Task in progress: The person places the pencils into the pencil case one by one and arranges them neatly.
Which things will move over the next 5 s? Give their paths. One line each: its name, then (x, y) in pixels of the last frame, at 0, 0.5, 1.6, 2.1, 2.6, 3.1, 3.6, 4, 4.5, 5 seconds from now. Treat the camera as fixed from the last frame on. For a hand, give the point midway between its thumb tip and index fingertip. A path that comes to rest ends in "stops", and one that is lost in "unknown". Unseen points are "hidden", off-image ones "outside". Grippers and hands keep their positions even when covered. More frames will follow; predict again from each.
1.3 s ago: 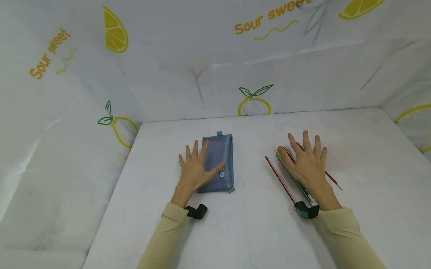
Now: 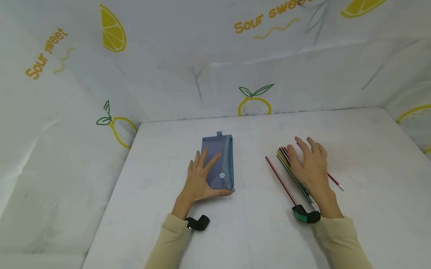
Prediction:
red pencil: (282, 183) (282, 183) (282, 183) (282, 181) (277, 180) (258, 175) (247, 170) (242, 167) (238, 164) (238, 161)
right hand: (300, 143) (310, 144) (288, 181) (289, 186) (282, 185) (263, 177) (251, 171) (245, 166) (243, 166) (241, 163)

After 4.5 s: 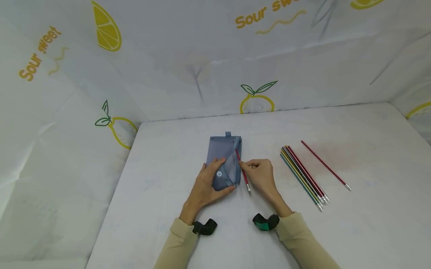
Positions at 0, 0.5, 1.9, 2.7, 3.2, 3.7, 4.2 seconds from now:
red pencil: (241, 164) (240, 162) (234, 160) (233, 160) (227, 162) stops
right hand: (246, 166) (243, 163) (244, 163) (249, 177) (241, 178) (244, 174) (286, 167)

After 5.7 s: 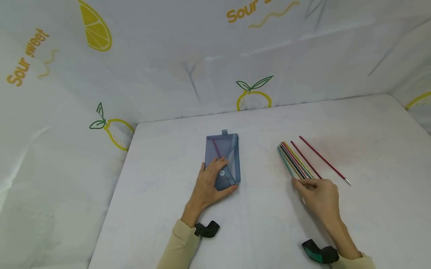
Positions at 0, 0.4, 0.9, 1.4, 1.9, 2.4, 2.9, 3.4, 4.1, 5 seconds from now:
teal pencil: (294, 176) (277, 170) (251, 165) (243, 163) (236, 159) (232, 163) (224, 165) (217, 158) stops
right hand: (301, 183) (283, 176) (258, 172) (248, 170) (242, 164) (236, 165) (235, 170) (246, 166) (292, 166) (298, 178)

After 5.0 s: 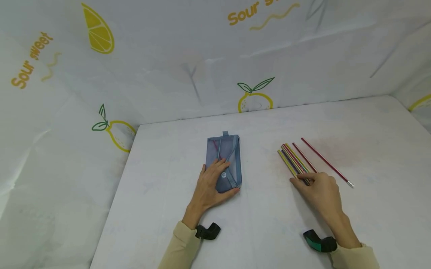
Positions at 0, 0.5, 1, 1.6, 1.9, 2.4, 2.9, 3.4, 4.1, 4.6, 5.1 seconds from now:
yellow pencil: (296, 177) (295, 179) (283, 176) (263, 171) (253, 171) (245, 168) (238, 165) (235, 165) (225, 161) stops
right hand: (300, 180) (300, 180) (287, 177) (267, 172) (257, 171) (249, 165) (242, 162) (239, 160) (242, 162) (278, 162) (302, 174)

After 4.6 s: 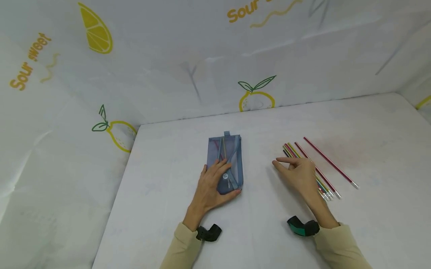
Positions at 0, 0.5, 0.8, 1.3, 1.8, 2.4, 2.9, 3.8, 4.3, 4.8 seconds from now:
dark navy pencil: (303, 179) (303, 179) (302, 175) (302, 178) (288, 170) (261, 171) (249, 168) (241, 166) (238, 163) (230, 163)
right hand: (280, 163) (304, 175) (309, 178) (309, 182) (296, 175) (266, 172) (255, 169) (246, 164) (243, 161) (240, 164)

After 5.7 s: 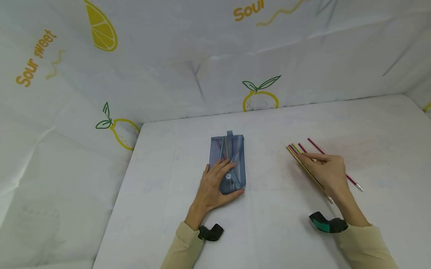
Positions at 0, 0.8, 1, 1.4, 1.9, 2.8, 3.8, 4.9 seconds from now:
red pencil: (335, 164) (335, 164) (335, 164) (333, 164) (313, 158) (265, 168) (247, 168) (237, 166)
right hand: (306, 157) (346, 167) (346, 170) (342, 170) (319, 162) (271, 172) (252, 170) (242, 164)

